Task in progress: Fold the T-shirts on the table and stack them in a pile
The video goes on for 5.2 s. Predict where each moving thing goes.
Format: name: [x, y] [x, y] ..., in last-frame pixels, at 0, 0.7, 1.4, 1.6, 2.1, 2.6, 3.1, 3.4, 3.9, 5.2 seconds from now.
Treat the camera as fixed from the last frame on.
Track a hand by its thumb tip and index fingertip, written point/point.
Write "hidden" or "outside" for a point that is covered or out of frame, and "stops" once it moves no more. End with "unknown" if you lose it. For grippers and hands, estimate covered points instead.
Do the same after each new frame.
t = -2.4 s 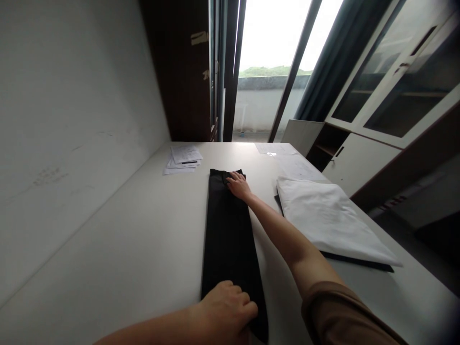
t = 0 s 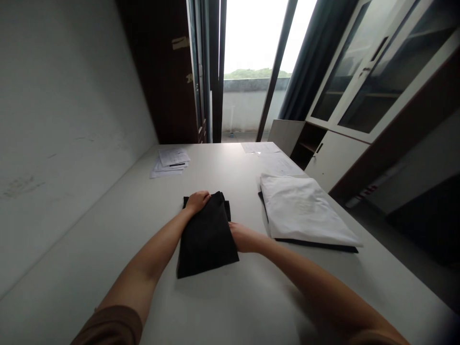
black garment: [207, 236] [208, 236] [208, 229] [210, 230] [212, 232] [215, 223] [211, 219] [212, 221] [212, 226] [296, 210]
left hand: [210, 196]/[209, 198] [204, 222]/[204, 211] [233, 276]/[244, 261] [232, 267]/[244, 265] [203, 205]/[198, 195] [212, 225]/[210, 211] [207, 218]/[204, 206] [203, 217]/[195, 205] [206, 223]/[204, 212] [214, 231]/[219, 225]

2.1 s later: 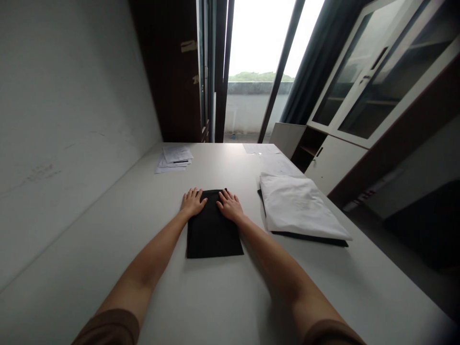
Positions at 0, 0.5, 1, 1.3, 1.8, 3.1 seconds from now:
black garment: [213, 224] [217, 216] [213, 212] [214, 213] [214, 217] [293, 205]
left hand: [206, 198]/[201, 190] [214, 217]/[213, 204] [209, 211]/[207, 199] [206, 210]/[198, 198] [209, 215]/[207, 204] [216, 222]/[221, 217]
right hand: [217, 202]/[219, 192] [222, 196]/[224, 187] [218, 209]/[220, 199] [221, 211]/[227, 201] [223, 208]/[219, 202] [299, 177]/[296, 178]

